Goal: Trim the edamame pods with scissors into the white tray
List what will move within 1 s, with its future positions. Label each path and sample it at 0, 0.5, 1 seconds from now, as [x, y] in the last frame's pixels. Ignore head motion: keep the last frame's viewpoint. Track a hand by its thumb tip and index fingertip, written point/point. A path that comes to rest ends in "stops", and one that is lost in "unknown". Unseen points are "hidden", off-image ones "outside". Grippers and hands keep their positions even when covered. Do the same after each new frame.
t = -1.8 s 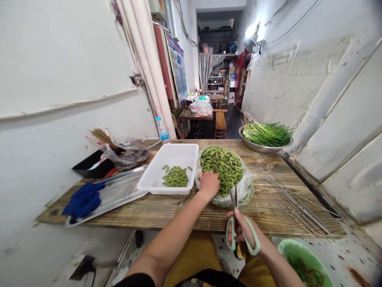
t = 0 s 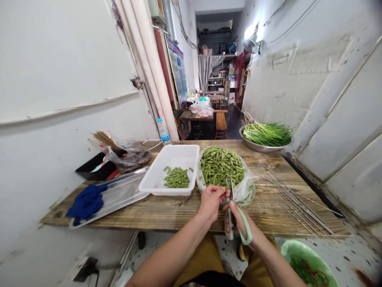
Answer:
left hand: [227, 187]/[220, 190] [199, 177]/[201, 174] [217, 176]/[217, 177]

